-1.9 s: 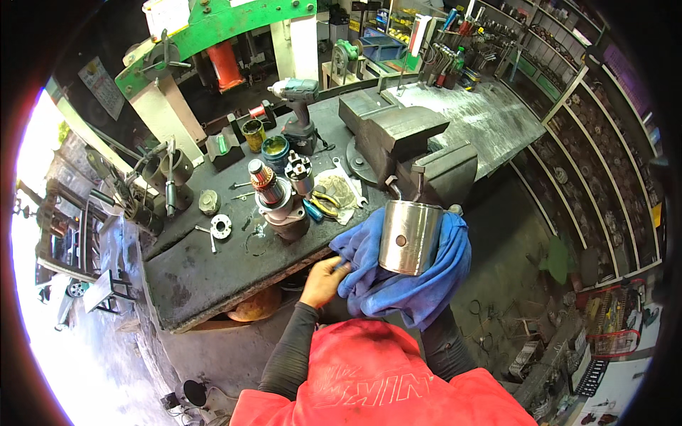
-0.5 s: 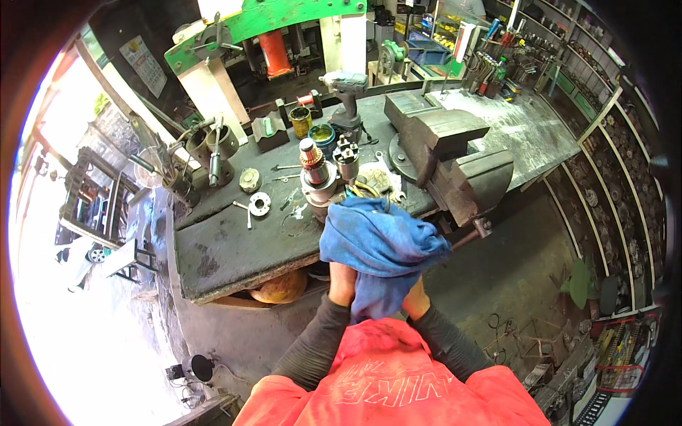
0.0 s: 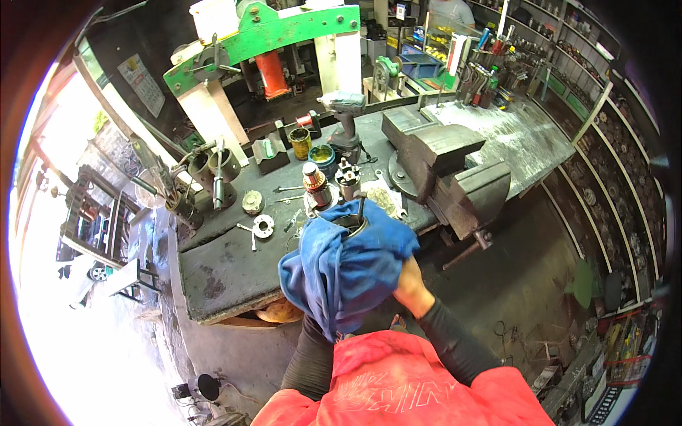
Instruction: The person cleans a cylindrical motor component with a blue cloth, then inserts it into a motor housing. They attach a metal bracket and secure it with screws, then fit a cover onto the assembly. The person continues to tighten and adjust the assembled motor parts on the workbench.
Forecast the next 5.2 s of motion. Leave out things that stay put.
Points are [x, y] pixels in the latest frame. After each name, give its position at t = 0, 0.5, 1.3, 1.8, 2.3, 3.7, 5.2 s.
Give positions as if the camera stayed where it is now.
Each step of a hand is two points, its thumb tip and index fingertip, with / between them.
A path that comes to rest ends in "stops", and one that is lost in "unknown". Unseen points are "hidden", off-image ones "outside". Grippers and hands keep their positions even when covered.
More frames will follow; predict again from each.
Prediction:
blue cloth: [343, 266] [350, 261] [379, 257] [365, 245] [340, 255] [308, 320] [340, 265]
shiny cylindrical motor casing: [350, 232] hidden hidden hidden [335, 249] [314, 255] [276, 234]
left hand: [311, 259]/[327, 238] [310, 263]/[331, 248] [380, 253]/[363, 225] [351, 242]/[342, 226] [314, 258]/[319, 238] [280, 232]/[291, 214] [242, 258]/[258, 230]
right hand: [378, 253]/[377, 228] [354, 247]/[348, 231] [351, 262]/[347, 241] [346, 265]/[340, 246] [333, 286]/[325, 267] [342, 311]/[317, 266] [452, 242]/[417, 248]

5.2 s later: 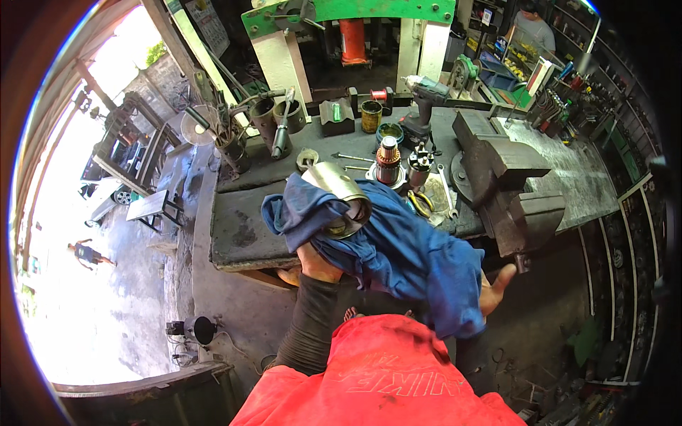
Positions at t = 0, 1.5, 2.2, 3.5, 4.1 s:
blue cloth: [389, 247] [350, 258] [338, 252] [379, 295] [392, 283]
shiny cylindrical motor casing: [336, 198] [386, 225] [379, 235] [371, 275] [343, 283]
left hand: [293, 213]/[318, 189] [357, 255]/[346, 213] [319, 236]/[326, 216] [348, 271]/[359, 259] [329, 285]/[335, 272]
right hand: [497, 256]/[461, 252] [416, 258]/[403, 267] [401, 247]/[381, 256] [383, 307]/[373, 290] [454, 303]/[436, 259]

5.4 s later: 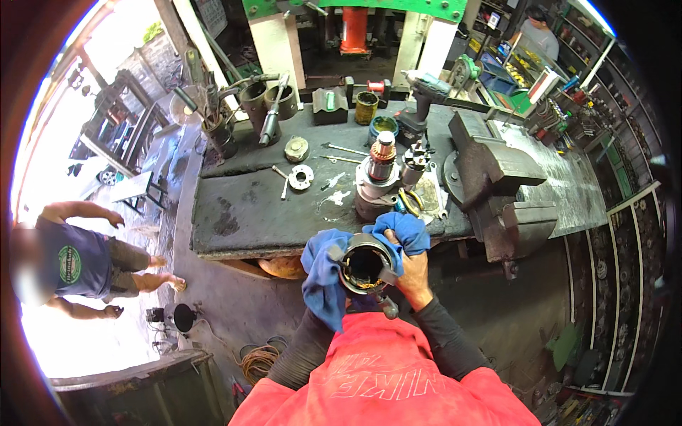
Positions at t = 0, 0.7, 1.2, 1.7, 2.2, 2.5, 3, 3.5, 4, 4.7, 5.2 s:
blue cloth: [346, 261] [376, 244] [346, 234] [362, 226] [329, 235] [305, 229] [306, 227] [331, 228] [294, 233] [312, 240] [299, 242]
shiny cylindrical motor casing: [368, 265] [364, 255] [370, 227] [359, 218] [349, 232] [336, 227] [332, 234] [318, 229] [314, 222] [301, 218] [314, 220]
left hand: [349, 259]/[348, 246] [344, 254]/[340, 241] [336, 237]/[332, 222] [323, 212]/[327, 210] [318, 224]/[324, 220] [309, 223]/[313, 212] [311, 218]/[315, 207] [297, 220]/[291, 207] [294, 222]/[279, 207] [299, 226]/[284, 212] [310, 226]/[292, 210]
right hand: [387, 234]/[382, 230] [448, 252]/[437, 235] [398, 212]/[400, 198] [422, 215]/[407, 205] [401, 206]/[396, 197] [361, 268]/[364, 255] [376, 260]/[374, 253] [389, 254]/[380, 247] [336, 236]/[341, 239] [378, 215]/[370, 208] [348, 220]/[341, 219]

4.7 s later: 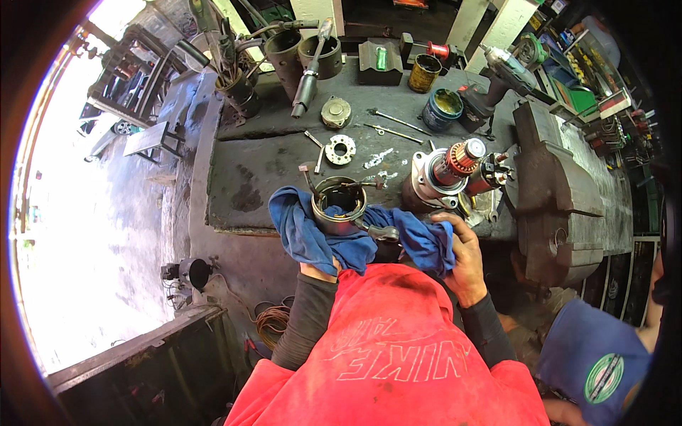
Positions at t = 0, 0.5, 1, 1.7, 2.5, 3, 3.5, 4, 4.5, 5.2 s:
blue cloth: [352, 240] [337, 242] [352, 237] [347, 228] [359, 233] [353, 232] [331, 235] [331, 237] [333, 219] [263, 181]
shiny cylindrical motor casing: [339, 206] [355, 212] [359, 205] [374, 201] [357, 206] [386, 205] [362, 208] [370, 211] [398, 219] [471, 268]
left hand: [336, 216]/[319, 195] [351, 220]/[329, 196] [353, 212]/[332, 187] [353, 207]/[332, 184] [339, 211]/[321, 189] [349, 212]/[334, 189] [332, 225]/[318, 209] [347, 238]/[342, 218] [321, 223]/[307, 202] [333, 217]/[339, 167]
right hand: [435, 228]/[427, 214] [400, 228]/[390, 222] [423, 260]/[429, 241] [412, 229]/[416, 223] [444, 225]/[440, 215] [409, 249]/[413, 233] [389, 248]/[389, 208] [355, 253]/[368, 211] [401, 247]/[408, 208] [471, 309]/[485, 244]

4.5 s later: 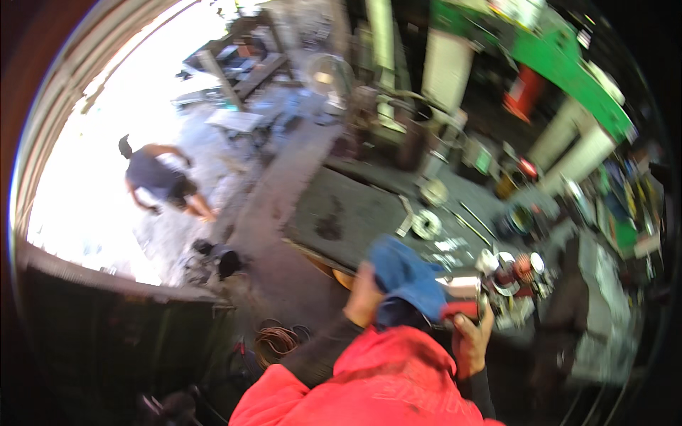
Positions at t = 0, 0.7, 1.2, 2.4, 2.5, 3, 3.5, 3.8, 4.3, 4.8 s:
blue cloth: [405, 279] [354, 223] stops
shiny cylindrical motor casing: [460, 298] [503, 349] [491, 330] [513, 244] [517, 250] [519, 273] [508, 276] [488, 286] stops
left hand: [397, 279]/[393, 257] [418, 278]/[432, 241] [479, 352]/[500, 300] [515, 265]/[508, 211] [521, 279]/[510, 222] [530, 312]/[509, 240] [514, 325]/[501, 243] [494, 290]/[467, 249] [474, 266]/[481, 260] [474, 261]/[482, 250]
right hand: [457, 319]/[469, 292] [495, 376]/[516, 335] [583, 366]/[549, 320] [512, 334]/[510, 326] [520, 327]/[518, 317] [524, 315]/[537, 287] [517, 315]/[528, 285] stops

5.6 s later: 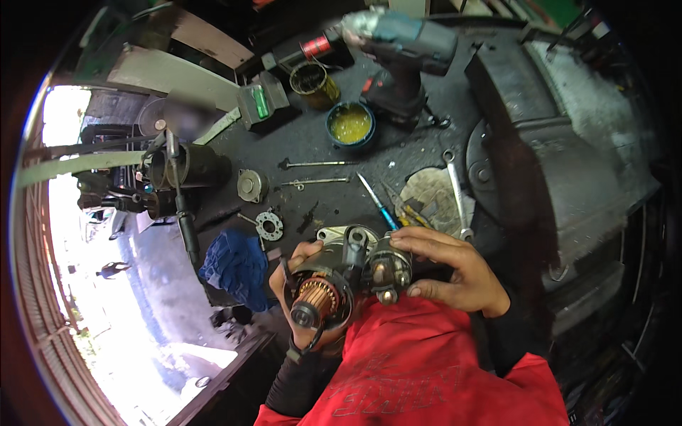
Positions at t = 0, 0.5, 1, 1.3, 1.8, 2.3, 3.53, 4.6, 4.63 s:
shiny cylindrical motor casing: [323, 290] [336, 274] [340, 261] [338, 263] [335, 263] [336, 263] [334, 256] [344, 259] [344, 260]
left hand: [366, 292]/[298, 258] [375, 293]/[315, 243] [374, 287]/[316, 232] [373, 286]/[313, 235] [370, 284]/[311, 235] [372, 284]/[312, 233] [372, 277]/[320, 229] [378, 282]/[326, 231] [377, 282]/[326, 231]
right hand: [410, 294]/[395, 244] [395, 221]/[374, 200] [386, 255]/[386, 239] [400, 239]/[398, 228] [384, 255]/[394, 242] [386, 261]/[394, 250] [410, 250]/[391, 216] [395, 250]/[400, 248] [396, 246]/[400, 245]

